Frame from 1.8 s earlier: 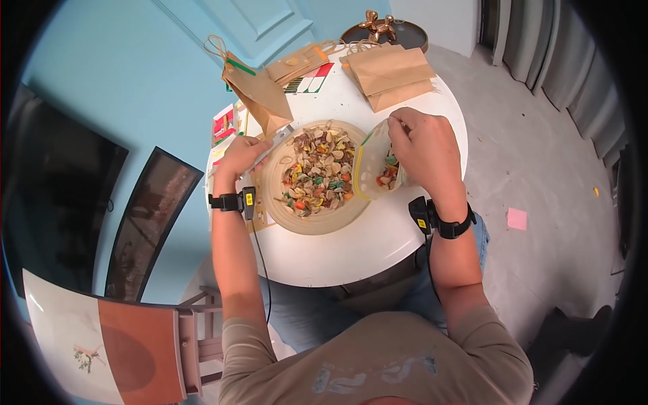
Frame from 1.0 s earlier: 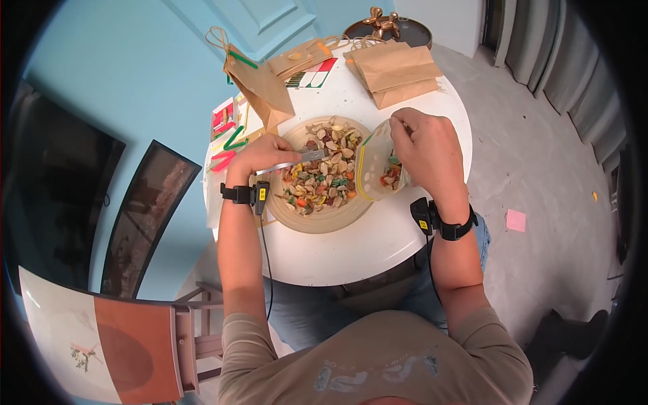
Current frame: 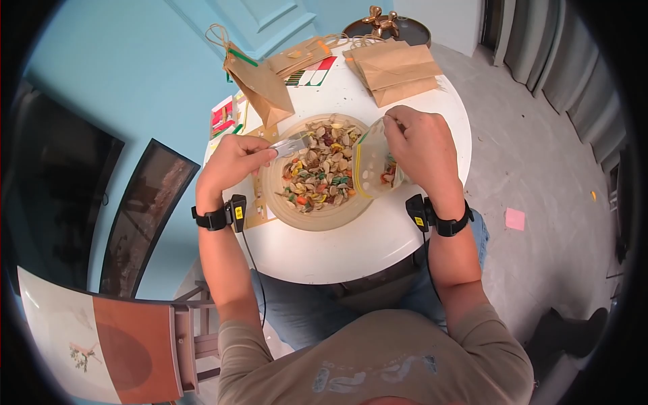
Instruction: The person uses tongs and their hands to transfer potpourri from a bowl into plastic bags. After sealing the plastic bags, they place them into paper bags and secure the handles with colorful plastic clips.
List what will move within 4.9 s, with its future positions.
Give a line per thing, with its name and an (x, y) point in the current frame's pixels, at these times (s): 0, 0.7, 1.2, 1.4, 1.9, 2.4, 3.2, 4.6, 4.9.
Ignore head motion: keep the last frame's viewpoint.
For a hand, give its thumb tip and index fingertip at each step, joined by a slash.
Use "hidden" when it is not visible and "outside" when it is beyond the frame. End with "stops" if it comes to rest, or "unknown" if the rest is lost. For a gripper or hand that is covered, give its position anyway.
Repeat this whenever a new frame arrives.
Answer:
metal tongs: (285, 149) (320, 156) (272, 181) (277, 176) (286, 170) (280, 168) (337, 169) (307, 153) (303, 156)
left hand: (275, 154)/(272, 156) (316, 167)/(303, 157) (265, 185)/(257, 194) (273, 180)/(265, 189) (287, 173)/(278, 177) (275, 173)/(271, 177) (336, 181)/(326, 167) (306, 157)/(295, 161) (299, 161)/(290, 165)

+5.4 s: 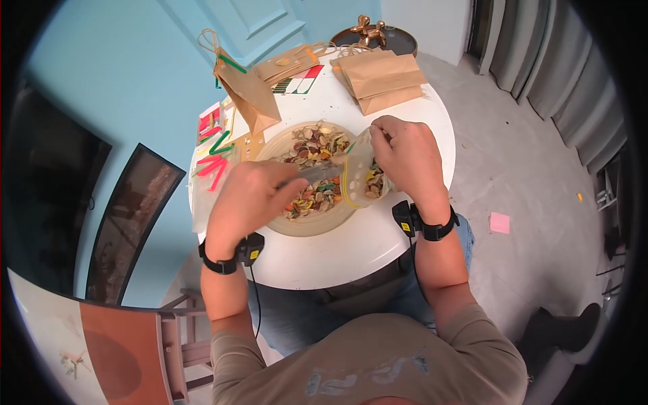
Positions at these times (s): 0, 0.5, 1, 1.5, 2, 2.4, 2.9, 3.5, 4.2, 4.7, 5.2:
metal tongs: (314, 175) (319, 187) (252, 174) (273, 181) (270, 186) stops
clear zip bag with orange dots: (367, 173) (370, 182) (373, 173) (388, 160) (380, 177) (386, 234) (345, 238) (317, 228) (311, 234) (314, 250) (312, 259)
left hand: (301, 183)/(291, 181) (318, 201)/(312, 179) (249, 180)/(240, 177) (271, 195)/(261, 189) (297, 210)/(297, 178) (346, 247)/(360, 241) (309, 222)/(303, 221) (278, 222)/(269, 207) (278, 230)/(275, 220) (298, 243)/(291, 236) (303, 254)/(296, 248)
right hand: (378, 128)/(378, 135) (382, 145)/(386, 143) (383, 137)/(387, 142) (406, 115)/(403, 113) (394, 129)/(393, 128) (382, 182)/(379, 183) (364, 190)/(352, 175) (350, 193)/(342, 182) (340, 210)/(337, 200) (334, 235)/(332, 223) (326, 249)/(327, 243)

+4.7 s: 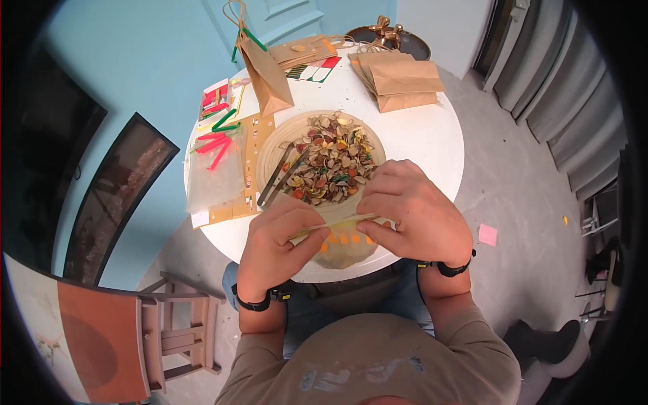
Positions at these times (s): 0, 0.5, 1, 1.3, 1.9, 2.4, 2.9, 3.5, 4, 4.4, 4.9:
clear zip bag with orange dots: (342, 241) (341, 250) (348, 250) (352, 245) (364, 244) (417, 239) (436, 237) (457, 225) (452, 232) (442, 293) (402, 338)
brown paper bag with handles: (399, 80) (399, 80) (399, 80) (399, 80) (399, 80) (399, 80) (406, 81) (393, 57) (344, 129) (309, 232) (345, 246)
left hand: (322, 233)/(317, 224) (329, 244)/(325, 238) (328, 247)/(323, 240) (327, 244)/(323, 237) (320, 240)/(315, 234) (350, 152)/(346, 143) (394, 65)/(393, 52) (372, 37)/(371, 34) (242, 150)/(230, 150) (223, 247)/(216, 255) (261, 264)/(275, 239)
right hand: (366, 227)/(367, 214) (357, 241)/(360, 234) (369, 237)/(375, 235) (373, 231)/(379, 225) (394, 224)/(397, 216) (440, 237)/(451, 230) (454, 235)/(468, 228) (476, 224)/(482, 218) (467, 223)/(469, 219) (463, 260)/(463, 256) (434, 304)/(440, 307)

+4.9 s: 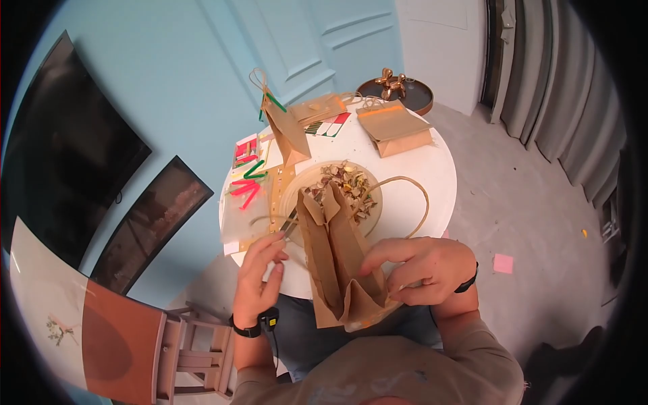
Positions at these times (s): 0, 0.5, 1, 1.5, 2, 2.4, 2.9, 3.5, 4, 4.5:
clear zip bag with orange dots: (373, 318) (388, 303) (385, 288) (370, 148) (329, 188) (323, 174) (292, 201) (277, 220) hidden hidden
brown paper bag with handles: (339, 258) (329, 258) (311, 258) (304, 246) (315, 247) (330, 253) (318, 269) (300, 261) (288, 250) (282, 262)
left hand: (275, 267)/(286, 247) (252, 275)/(252, 276) (262, 274)/(257, 269) (278, 259)/(277, 250) (295, 254)/(293, 247) (287, 263)/(286, 255) (286, 269)/(283, 261) (258, 256)/(252, 248) (248, 270)/(242, 259) (255, 257)/(249, 248)
right hand: (398, 291)/(403, 294) (422, 280)/(424, 278) (441, 258)/(446, 251) (515, 44)/outside (354, 80)/(352, 100) (332, 105)/(339, 121) (285, 145)/(297, 156) (295, 216)/(308, 219) (301, 231)/(313, 231) (295, 306)/(292, 239)

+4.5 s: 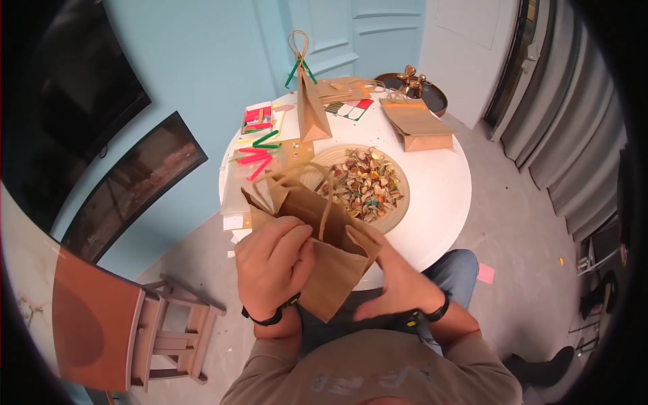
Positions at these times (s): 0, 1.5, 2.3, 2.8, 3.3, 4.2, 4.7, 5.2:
brown paper bag with handles: (319, 248) (413, 166) (333, 91) (327, 99) stops
pink plastic clip: (257, 163) (257, 163) (257, 163) (257, 163) (257, 163) (255, 166) (253, 161) (361, 40)
left hand: (306, 242)/(307, 231) (289, 194)/(293, 196) (276, 191)/(275, 192) (280, 196)/(279, 196) (282, 196)/(282, 195) (244, 190)/(244, 193) (241, 192)/(244, 196) (247, 194)/(250, 197)
right hand: (349, 301)/(351, 223) (464, 136)/(461, 144) (343, 86)/(352, 95) (332, 86)/(343, 102) (328, 87)/(342, 97) (270, 160)/(265, 157) (268, 158)/(267, 157) (368, 39)/(374, 48)

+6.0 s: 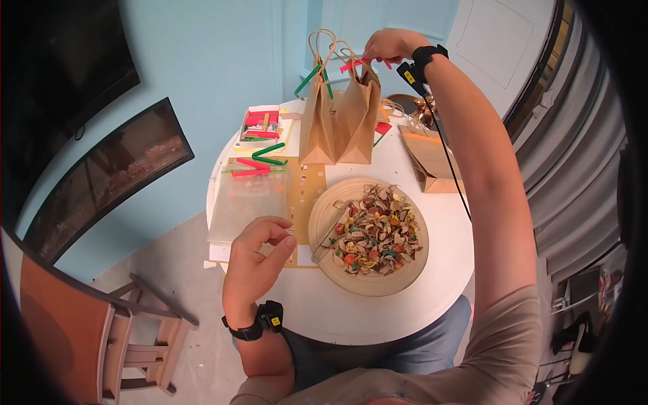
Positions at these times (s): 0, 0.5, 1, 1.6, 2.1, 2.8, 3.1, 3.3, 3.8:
pink plastic clip: (362, 64) (359, 68) (371, 75) (358, 78) stops
left hand: (291, 240)/(287, 239) (295, 240)/(290, 238) (299, 244)/(292, 243) (306, 250)/(298, 245) (305, 254)/(298, 248) (307, 257)/(302, 242) (280, 241)/(274, 232) (261, 232)/(250, 226) (260, 233)/(256, 229)
right hand: (366, 56)/(372, 61) (358, 62)/(369, 63) (369, 62)/(376, 65) (360, 66)/(363, 63) (363, 67)/(365, 71) (354, 57)/(369, 74) (385, 74)/(399, 84) (406, 130)/(412, 129) (436, 235)/(435, 230)

